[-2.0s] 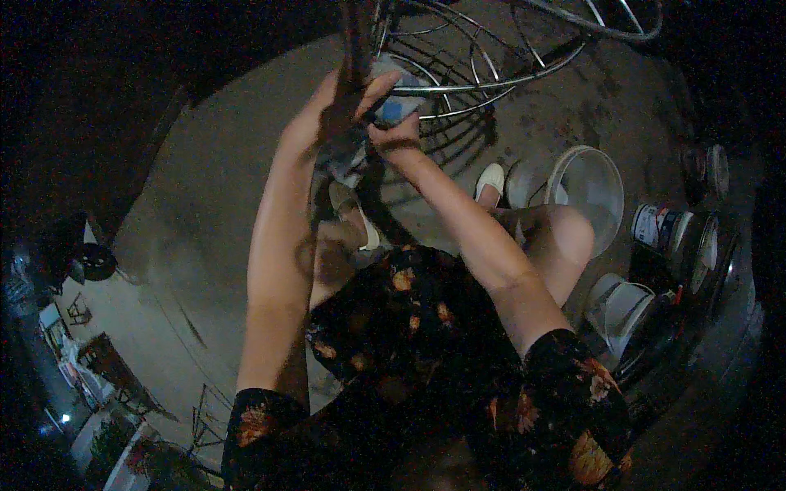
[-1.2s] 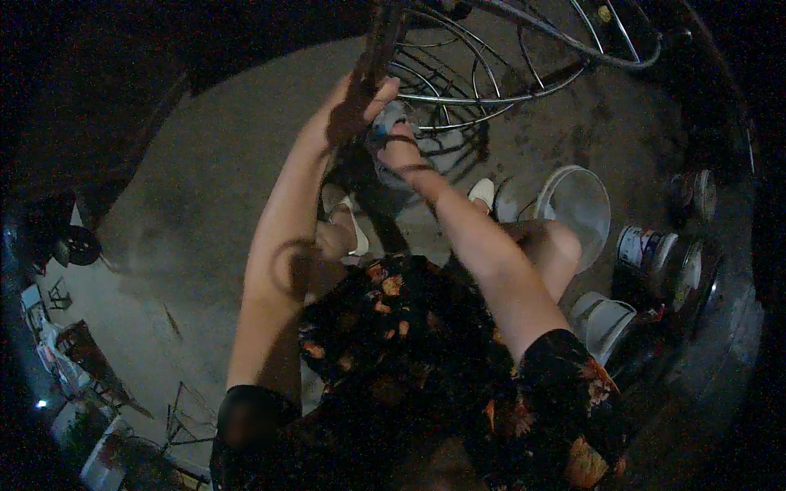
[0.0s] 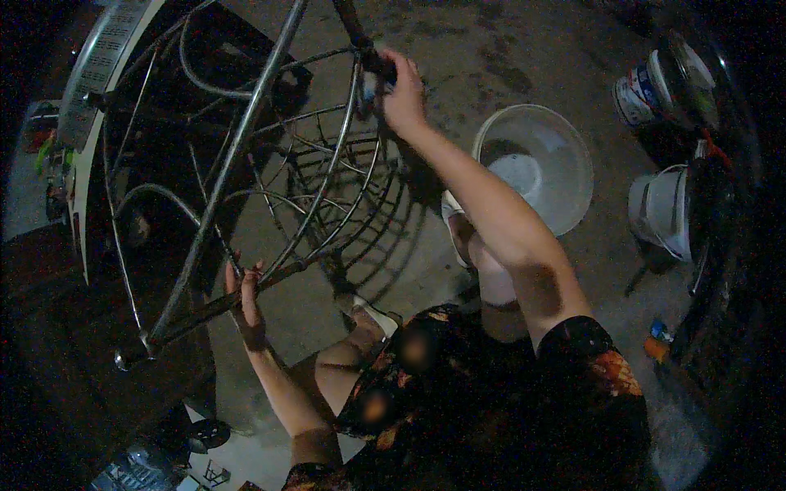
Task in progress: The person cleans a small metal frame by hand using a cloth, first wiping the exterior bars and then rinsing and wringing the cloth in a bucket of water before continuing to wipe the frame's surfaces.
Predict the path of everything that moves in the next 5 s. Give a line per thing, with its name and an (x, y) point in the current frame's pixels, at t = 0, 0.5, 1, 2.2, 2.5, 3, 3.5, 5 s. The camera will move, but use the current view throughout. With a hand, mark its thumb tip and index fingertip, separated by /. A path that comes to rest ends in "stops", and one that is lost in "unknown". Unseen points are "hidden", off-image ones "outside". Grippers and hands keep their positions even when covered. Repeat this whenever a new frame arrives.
chrome metal corner rack: (252, 178) (252, 170) (259, 178) (277, 173) (276, 174) (276, 166) (274, 153) (280, 175)
grey-blue cleaning cloth: (375, 83) (381, 115) (370, 134) (288, 192) (299, 223) (271, 189) (286, 187) (275, 135)
left hand: (245, 274)/(236, 255) (236, 267)/(229, 248) (244, 257)/(240, 241) (259, 246)/(253, 228) (260, 248)/(255, 232) (270, 263)/(253, 245) (262, 261)/(253, 243) (256, 284)/(250, 268)
right hand: (378, 90)/(385, 57) (386, 91)/(386, 86) (367, 131)/(368, 127) (274, 209)/(274, 192) (305, 250)/(295, 246) (278, 214)/(274, 202) (272, 150)/(264, 135) (282, 138)/(275, 131)

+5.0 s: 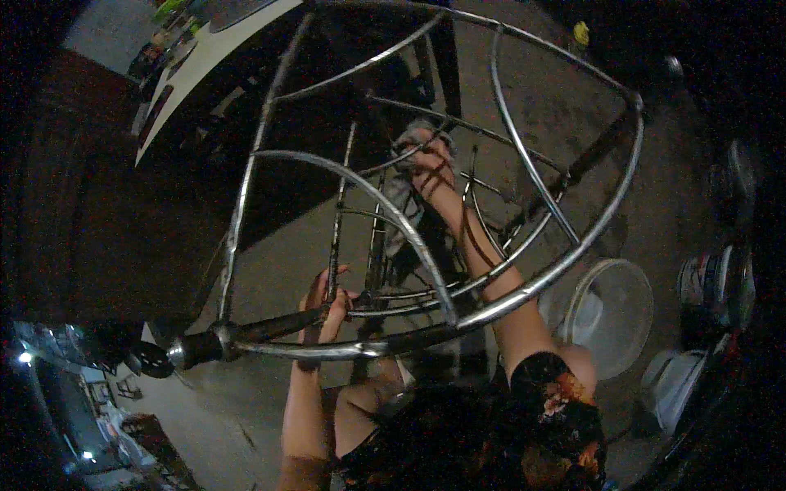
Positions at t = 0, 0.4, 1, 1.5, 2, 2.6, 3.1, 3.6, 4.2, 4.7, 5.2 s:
chrome metal corner rack: (424, 203) (401, 196) (402, 190) (387, 190) (400, 195) (411, 196) (416, 198) (414, 188) (402, 191) (412, 188) (404, 193)
grey-blue cleaning cloth: (411, 160) (424, 176) (450, 174) (435, 180) (458, 175) (370, 213) (369, 193) (370, 244) (424, 247) (409, 240) (435, 196)
left hand: (342, 286)/(341, 267) (331, 279)/(332, 264) (337, 269)/(338, 259) (326, 269)/(329, 266) (330, 266)/(335, 257) (338, 269)/(336, 253) (350, 262)/(352, 250) (345, 262)/(346, 247) (340, 264)/(341, 246) (342, 263)/(343, 246) (338, 270)/(341, 265)
right hand: (416, 167)/(412, 156) (455, 180)/(454, 166) (493, 170)/(493, 165) (457, 199)/(453, 183) (484, 186)/(481, 163) (366, 240)/(360, 231) (373, 215)/(369, 200) (370, 245)/(367, 232) (423, 250)/(428, 238) (410, 254)/(402, 227) (435, 204)/(437, 188)

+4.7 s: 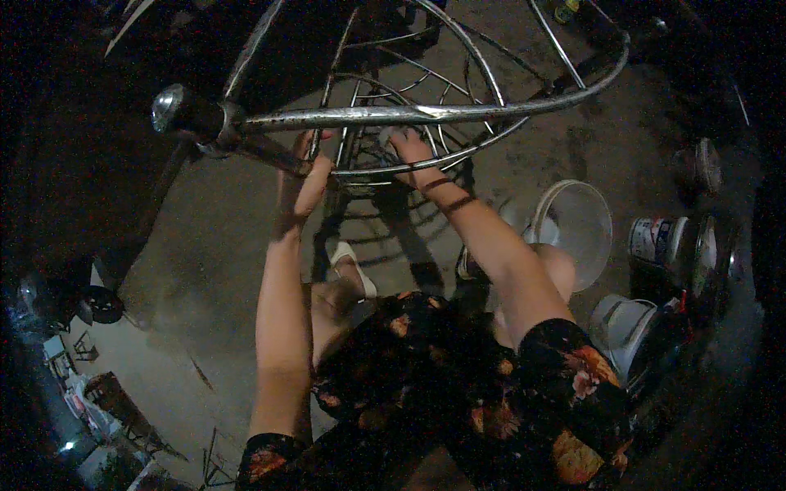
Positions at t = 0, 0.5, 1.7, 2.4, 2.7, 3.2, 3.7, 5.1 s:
chrome metal corner rack: (418, 86) (402, 93) (435, 115) (415, 135) (415, 122) (438, 101) (448, 107) (476, 100)
grey-blue cleaning cloth: (391, 147) (424, 109) (444, 101) (435, 99) (438, 148) (388, 148) (355, 196) (405, 169)
left hand: (322, 157)/(326, 138) (316, 165)/(319, 161) (336, 159)/(341, 145) (312, 168)/(315, 154) (321, 163)/(316, 152) (330, 154)/(333, 144) (332, 152)/(332, 143) (384, 130)/(379, 135)
right hand: (390, 163)/(386, 133) (423, 116)/(428, 102) (472, 93)/(456, 82) (463, 94)/(458, 90) (441, 144)/(445, 139) (402, 160)/(401, 136) (365, 210)/(353, 182) (420, 179)/(396, 143)

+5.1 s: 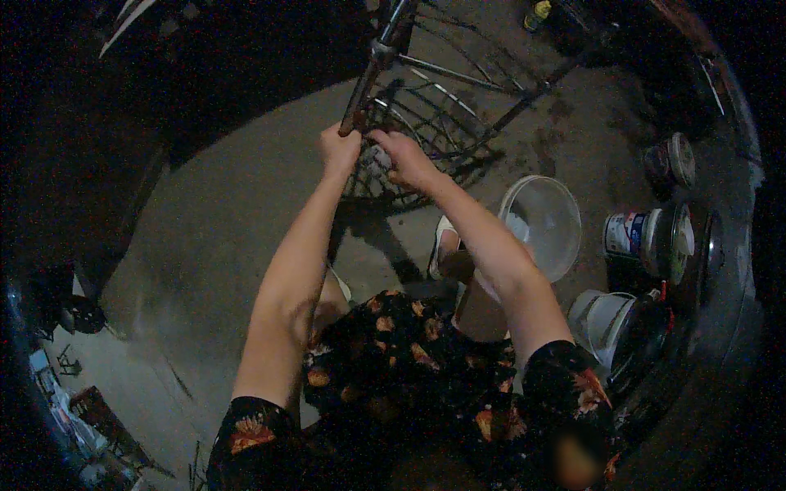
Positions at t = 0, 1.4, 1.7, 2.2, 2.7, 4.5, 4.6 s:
chrome metal corner rack: (448, 98) (411, 167) (411, 167) (411, 167) (411, 167) (402, 176) (403, 177)
grey-blue cleaning cloth: (378, 163) (419, 152) (411, 141) (288, 183) (357, 202) (352, 239) (351, 233)
left hand: (358, 126)/(353, 132) (390, 112)/(374, 93) (234, 135)/(236, 138) (210, 169)/(217, 166) (314, 191)/(317, 195) (362, 238)/(341, 235) (360, 233)/(338, 231)
right hand: (392, 173)/(369, 138) (421, 165)/(423, 134) (412, 158)/(403, 120) (299, 175)/(273, 167) (359, 202)/(351, 191) (343, 143)/(344, 127) (344, 142)/(344, 126)

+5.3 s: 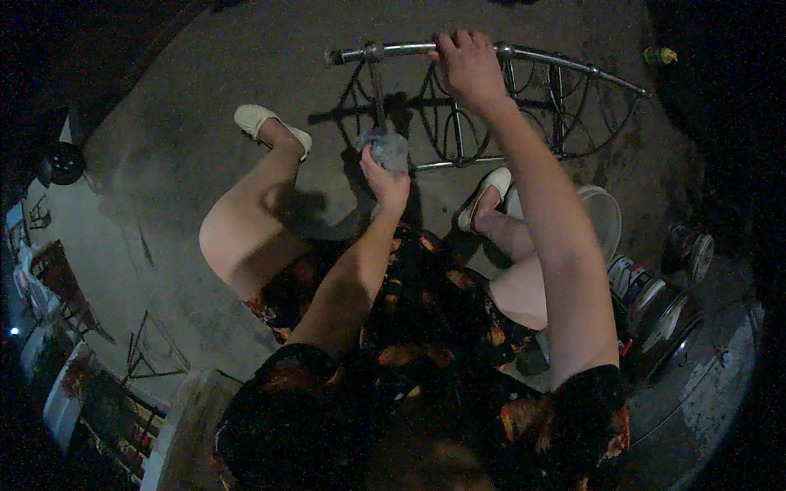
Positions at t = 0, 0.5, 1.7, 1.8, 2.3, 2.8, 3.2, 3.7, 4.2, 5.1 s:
chrome metal corner rack: (479, 113) (495, 115) (497, 99) (501, 96) (498, 95) (497, 103) (488, 101) (481, 103) (486, 106) (487, 93)
grey-blue cleaning cloth: (387, 150) (381, 117) (388, 101) (383, 112) (377, 94) (381, 79) (391, 91) (389, 132) (389, 168) (362, 94)
left hand: (400, 162)/(369, 145) (392, 130)/(362, 116) (354, 55)/(348, 41) (353, 58)/(353, 41) (348, 62)/(350, 42) (354, 62)/(353, 45) (365, 58)/(363, 41) (365, 59)/(363, 43) (356, 58)/(357, 43) (350, 66)/(351, 49)
right hand: (435, 51)/(444, 36) (451, 56)/(447, 32) (386, 108)/(392, 98) (388, 114)/(393, 106) (366, 104)/(371, 96) (359, 99)/(372, 76) (405, 65)/(385, 64) (371, 152)/(395, 130) (389, 167)/(389, 169) (361, 90)/(369, 93)

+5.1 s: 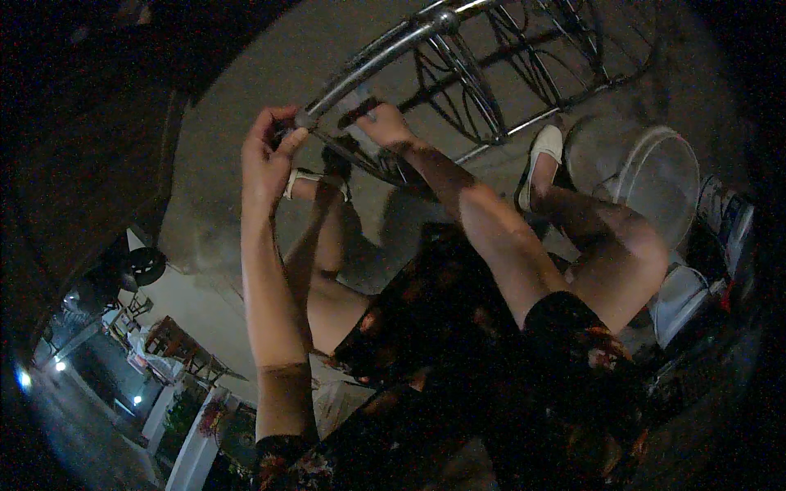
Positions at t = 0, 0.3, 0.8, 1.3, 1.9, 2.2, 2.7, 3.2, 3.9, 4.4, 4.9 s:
chrome metal corner rack: (479, 68) (486, 73) (482, 67) (460, 64) (458, 73) (469, 74) (457, 73) (484, 82) (452, 92) (480, 111) (420, 125)
grey-blue cleaning cloth: (359, 118) (377, 138) (364, 107) (378, 107) (396, 137) (421, 159) (423, 153) (418, 142) (430, 184) (386, 119) (305, 166)
left hand: (304, 131)/(297, 111) (303, 128)/(294, 111) (309, 124)/(299, 109) (307, 132)/(300, 114) (312, 124)/(302, 105) (329, 119)/(316, 100) (318, 116)/(307, 99) (324, 108)/(312, 92) (335, 95)/(318, 82) (270, 99)/(271, 93) (297, 172)/(295, 166)
right hand: (353, 117)/(367, 111) (375, 122)/(384, 124) (371, 83)/(365, 83) (371, 113)/(369, 96) (383, 137)/(395, 122) (406, 153)/(417, 138) (409, 154)/(412, 149) (400, 143)/(409, 134) (439, 157)/(424, 165) (393, 90)/(376, 91) (352, 105)/(346, 52)

